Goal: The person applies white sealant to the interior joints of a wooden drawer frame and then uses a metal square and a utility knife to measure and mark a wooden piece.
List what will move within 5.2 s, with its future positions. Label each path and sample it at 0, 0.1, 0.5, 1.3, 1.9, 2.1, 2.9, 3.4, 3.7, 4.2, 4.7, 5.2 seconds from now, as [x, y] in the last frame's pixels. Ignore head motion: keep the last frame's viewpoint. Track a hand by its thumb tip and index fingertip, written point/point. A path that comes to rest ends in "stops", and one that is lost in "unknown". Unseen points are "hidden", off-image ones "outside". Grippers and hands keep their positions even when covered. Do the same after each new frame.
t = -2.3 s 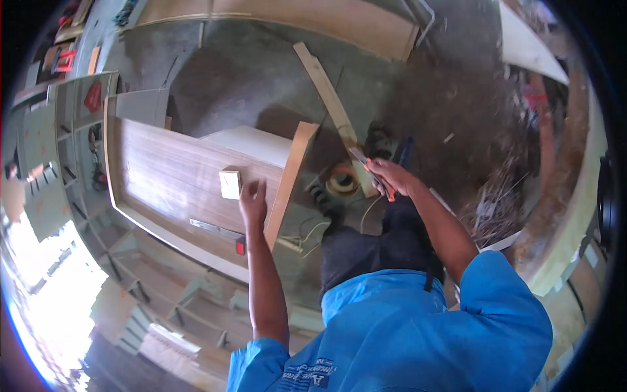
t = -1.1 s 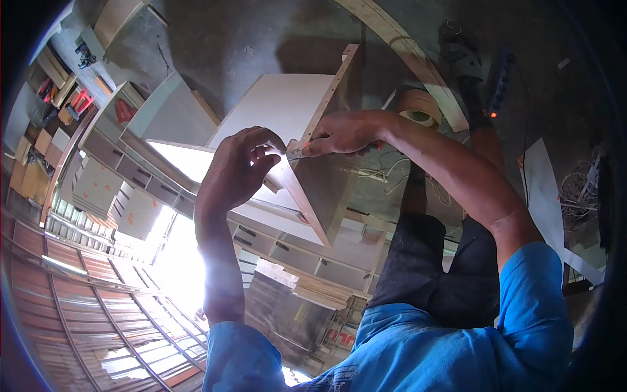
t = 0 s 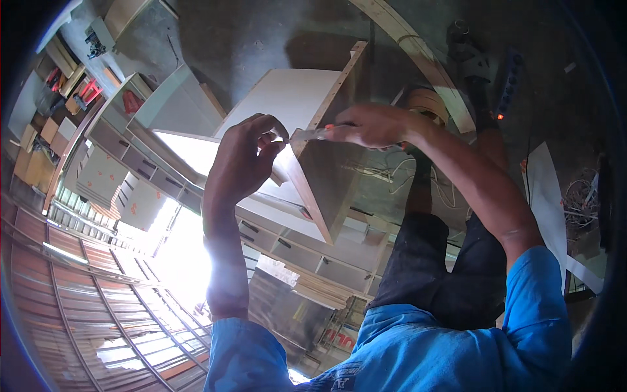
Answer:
orange and black utility knife: [338, 131] [328, 139] [326, 141] [360, 133] [397, 191] [433, 166] [474, 173] [478, 165] [469, 175] [467, 176] [358, 183] [343, 194]
left hand: [277, 143]/[280, 139] [277, 144]/[281, 140] [279, 144]/[281, 140] [276, 146]/[278, 140] [273, 155]/[278, 148] [277, 180]/[275, 174] [299, 130]/[295, 125] [307, 123]/[301, 111] [310, 119]/[309, 109] [306, 119]/[303, 107] [302, 140]/[287, 120] [303, 133]/[291, 118]
right hand: [330, 137]/[348, 143] [315, 143]/[335, 144] [308, 149]/[329, 150] [349, 139]/[369, 145] [392, 197]/[410, 192] [423, 167]/[432, 172] [455, 153]/[472, 172] [467, 155]/[484, 177] [458, 164]/[473, 182] [451, 163]/[463, 176] [329, 159]/[350, 174] [310, 165]/[331, 184]

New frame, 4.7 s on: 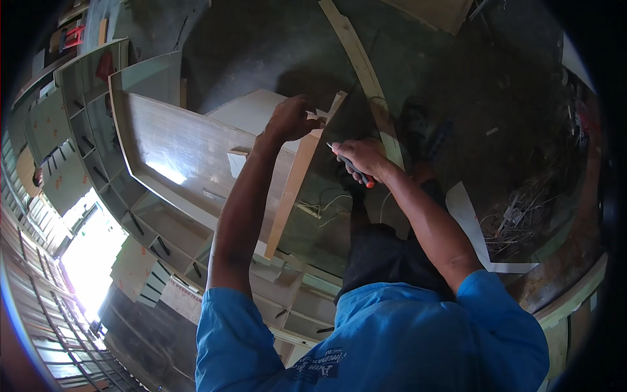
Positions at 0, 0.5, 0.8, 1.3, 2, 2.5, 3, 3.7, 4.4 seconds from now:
orange and black utility knife: [351, 165] [339, 170] [324, 165] [300, 190] [402, 156] [253, 239] [261, 265] [269, 257] [271, 251]
left hand: [324, 126]/[312, 112] [323, 123]/[315, 112] [321, 121]/[315, 112] [270, 84]/[261, 77] [278, 155]/[255, 149] [280, 246]/[283, 243] [287, 254]/[287, 244] [274, 257]/[274, 240] [275, 254]/[276, 236]
right hand: [338, 143]/[344, 160] [324, 144]/[331, 163] [312, 142]/[322, 160] [288, 170]/[303, 185] [378, 146]/[391, 156] [247, 242]/[256, 233] [264, 263]/[258, 257] [271, 255]/[267, 250] [273, 250]/[270, 244]

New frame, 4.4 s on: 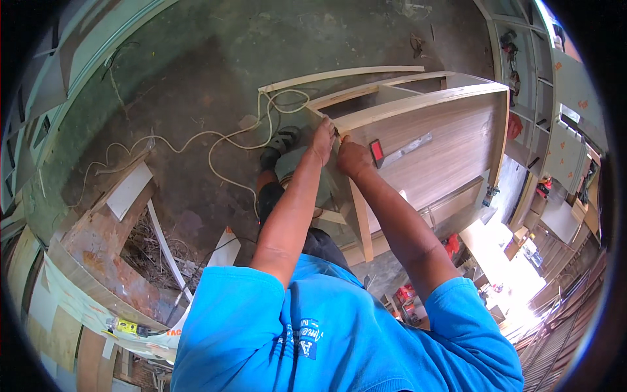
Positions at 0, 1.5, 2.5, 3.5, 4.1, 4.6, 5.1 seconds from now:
orange and black utility knife: [342, 140] [392, 184] stops
metal try square with red handle: [400, 153] [406, 149] [342, 149] [346, 150] [348, 163] stops
left hand: [323, 114]/[332, 122] [312, 129]/[308, 131] [306, 94]/[316, 108] [314, 93]/[318, 103] [322, 109]/[321, 115] [323, 112]/[323, 117] [325, 117]/[324, 125]
right hand: [343, 152]/[347, 145] [394, 152]/[395, 151] [350, 164]/[353, 159] [348, 159]/[350, 155] [354, 178]/[356, 171] [353, 185]/[355, 176] [355, 189]/[356, 181]

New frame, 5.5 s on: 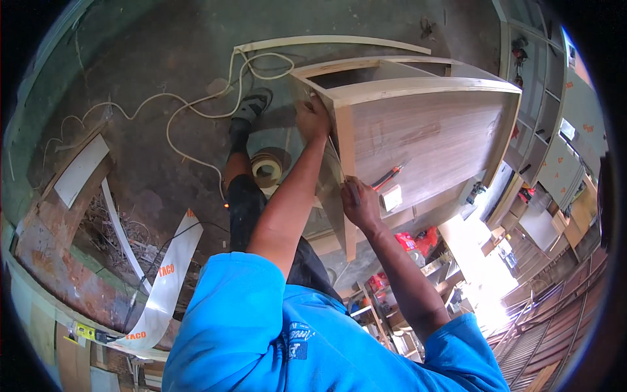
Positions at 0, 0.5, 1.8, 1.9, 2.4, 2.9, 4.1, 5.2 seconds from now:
metal try square with red handle: [338, 159] [340, 184] [343, 175] [342, 176] [344, 188] [346, 201] [343, 213] [344, 236]
left hand: [317, 93]/[312, 106] [321, 116]/[319, 127] [336, 146]/[338, 148] [335, 146]/[339, 149] [329, 160]/[335, 161] [332, 179]/[337, 175] [335, 202]/[339, 187] [339, 226]/[340, 217]
right hand: [346, 193]/[347, 179] [349, 212]/[351, 199] [353, 207]/[357, 205] [352, 208]/[357, 204] [353, 217]/[355, 213] [352, 230]/[356, 227] [347, 237]/[350, 235] [350, 259]/[351, 257]

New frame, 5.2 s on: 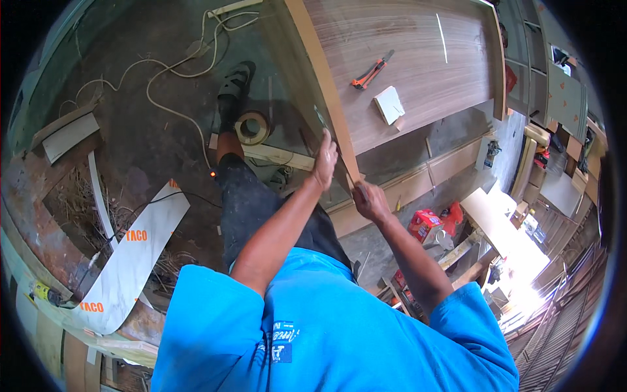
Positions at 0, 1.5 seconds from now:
metal try square with red handle: [339, 157] [350, 189]
left hand: [325, 131]/[332, 139] [336, 162]/[339, 166]
right hand: [354, 190]/[356, 189] [361, 222]/[365, 221]

